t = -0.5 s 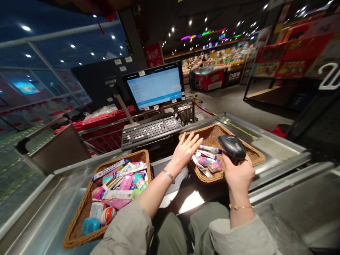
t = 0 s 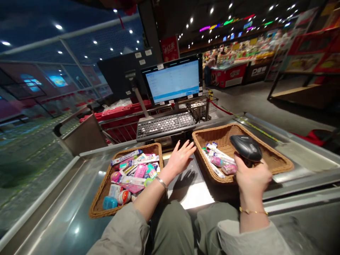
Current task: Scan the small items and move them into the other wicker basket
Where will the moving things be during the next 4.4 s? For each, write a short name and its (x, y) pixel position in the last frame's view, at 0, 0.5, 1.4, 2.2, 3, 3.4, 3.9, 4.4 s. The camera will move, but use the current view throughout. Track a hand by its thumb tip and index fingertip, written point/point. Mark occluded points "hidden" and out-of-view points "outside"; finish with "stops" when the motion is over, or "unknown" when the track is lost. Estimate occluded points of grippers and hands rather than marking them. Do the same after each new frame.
black handheld barcode scanner: (246, 149) (228, 148) (216, 148) (215, 148) (214, 149) (215, 149) (215, 148) (209, 150)
white and blue toothbrush pack: (148, 160) (148, 160) (148, 160) (148, 160) (140, 157) (142, 159) (150, 158) (154, 154)
left hand: (190, 157)/(196, 148) (147, 163)/(153, 153) (139, 165)/(139, 161) (137, 166)/(136, 162) (131, 151)/(133, 151) (144, 144)/(145, 142) (150, 166)/(147, 163) (150, 162)/(150, 160)
right hand: (234, 154)/(245, 154) (217, 155)/(227, 153) (207, 157)/(216, 156) (207, 158)/(216, 156) (206, 157)/(214, 158) (206, 158)/(215, 159) (206, 157)/(216, 154) (202, 158)/(211, 153)

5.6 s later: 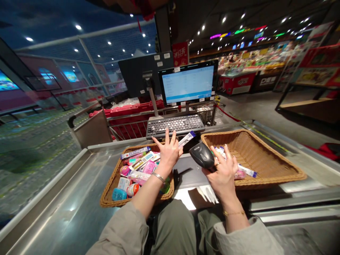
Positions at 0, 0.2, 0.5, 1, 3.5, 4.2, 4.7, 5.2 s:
black handheld barcode scanner: (203, 157) (203, 156) (202, 157) (224, 149) (210, 147) (208, 147) (207, 148) (205, 150)
white and blue toothbrush pack: (186, 140) (187, 139) (188, 138) (200, 136) hidden hidden (238, 165) (238, 165)
white and blue toothbrush pack: hidden hidden hidden hidden (149, 157) (144, 159) (148, 156) (166, 146)
left hand: (182, 147)/(181, 144) (182, 147)/(182, 144) (182, 146)/(182, 143) (195, 143)/(193, 140) (143, 177)/(149, 173) (139, 169)/(144, 167) (140, 159)/(143, 155) (158, 152)/(159, 148)
right hand: (206, 165)/(205, 157) (205, 165)/(205, 157) (204, 165)/(205, 157) (220, 157)/(226, 148) (204, 154)/(209, 150) unknown

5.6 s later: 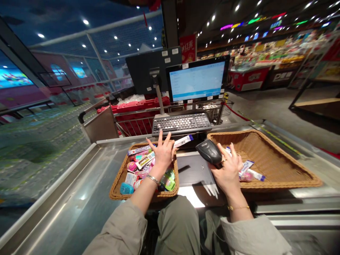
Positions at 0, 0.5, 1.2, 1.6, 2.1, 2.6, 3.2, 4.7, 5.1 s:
black handheld barcode scanner: (209, 152) (207, 154) (207, 155) (207, 155) (215, 153) (247, 153) (277, 159) (224, 153) (222, 154)
white and blue toothbrush pack: (183, 141) (189, 140) (191, 139) (193, 139) (196, 139) (209, 142) (230, 147) hidden hidden
left hand: (175, 146)/(176, 143) (181, 146)/(182, 142) (184, 146)/(184, 141) unknown
right hand: (211, 161)/(212, 151) (209, 163)/(209, 156) (209, 163)/(209, 157) (209, 163)/(209, 156) (215, 162)/(220, 150) (237, 160)/(250, 155) (262, 161)/(279, 162) (217, 160)/(227, 154) unknown

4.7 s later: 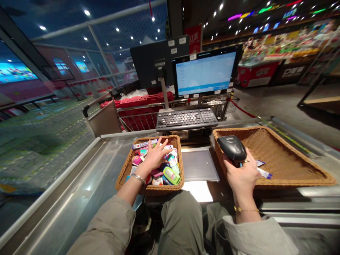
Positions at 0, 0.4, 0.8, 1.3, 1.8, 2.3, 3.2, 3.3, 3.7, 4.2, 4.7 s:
black handheld barcode scanner: (232, 149) (230, 149) (227, 150) (225, 150) (220, 150) (214, 151) (210, 155) (210, 155) (209, 155) (213, 153) (231, 149)
green and pink toothbrush pack: hidden hidden (165, 149) (165, 150) (173, 143) (180, 141) (191, 140) (191, 140) (191, 140) (193, 138) (200, 137)
left hand: (165, 159)/(173, 150) (168, 163)/(176, 156) (164, 161)/(169, 155) (158, 153)/(159, 148) (165, 147)/(165, 143) (175, 147)/(173, 141) (183, 144)/(184, 140) (183, 144)/(184, 140) (184, 144)/(185, 139) (185, 144)/(186, 138) (193, 141)/(193, 136)

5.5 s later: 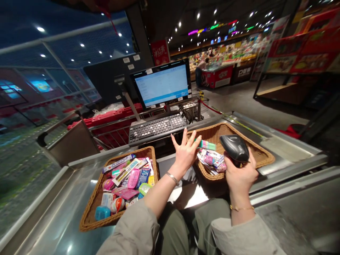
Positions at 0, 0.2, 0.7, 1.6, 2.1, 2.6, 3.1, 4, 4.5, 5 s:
black handheld barcode scanner: (235, 148) (236, 149) (225, 149) (188, 153) (182, 156) (182, 156) (177, 159) (174, 163) stops
green and pink toothbrush pack: (207, 145) (209, 156) stops
yellow and white toothbrush pack: (126, 172) (126, 172) (126, 172) (126, 172) (126, 172) (125, 169) (141, 156) (156, 152) (157, 152) (159, 149)
left hand: (197, 148)/(201, 138) (200, 149)/(204, 138) (185, 159)/(185, 149) (129, 173)/(128, 165) (127, 177)/(125, 168) (122, 175)/(124, 168) (137, 165)/(136, 157) (152, 161)/(150, 152) stops
right hand: (223, 154)/(238, 149) (225, 154)/(242, 149) (215, 155)/(227, 150) (183, 162)/(190, 155) (177, 164)/(183, 157) (179, 165)/(184, 157) (178, 169)/(179, 160) (177, 172)/(177, 169) stops

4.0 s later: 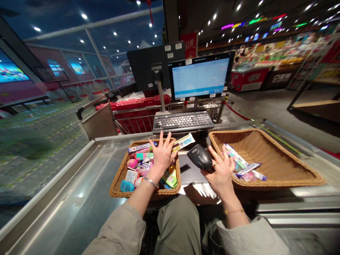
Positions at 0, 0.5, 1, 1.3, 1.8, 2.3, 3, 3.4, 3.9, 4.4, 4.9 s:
black handheld barcode scanner: (200, 157) (199, 158) (201, 157) (208, 154) (239, 151) (276, 155) (266, 152) (235, 144) (215, 144) stops
yellow and white toothbrush pack: (183, 142) (184, 142) (186, 141) (192, 140) (211, 138) (237, 145) (244, 165) hidden hidden hidden hidden
teal and pink toothbrush pack: (144, 156) (144, 156) (144, 156) (144, 156) (144, 156) (144, 156) (144, 156) (144, 156) (144, 156) (144, 156) (156, 155)
left hand: (177, 150)/(176, 142) (177, 151)/(177, 141) (179, 149)/(178, 140) (184, 148)/(183, 139) (201, 146)/(200, 136) (222, 145)/(230, 137) (207, 151)/(207, 138) (177, 152)/(176, 140) (155, 162)/(150, 156) (160, 165)/(159, 153) (149, 167)/(148, 165)
right hand: (203, 167)/(203, 163) (203, 167)/(202, 163) (205, 166)/(204, 163) (211, 163)/(211, 156) (234, 158)/(245, 148) (262, 160)/(280, 158) (254, 158)/(268, 156) (226, 151)/(236, 146) (210, 151)/(216, 146) stops

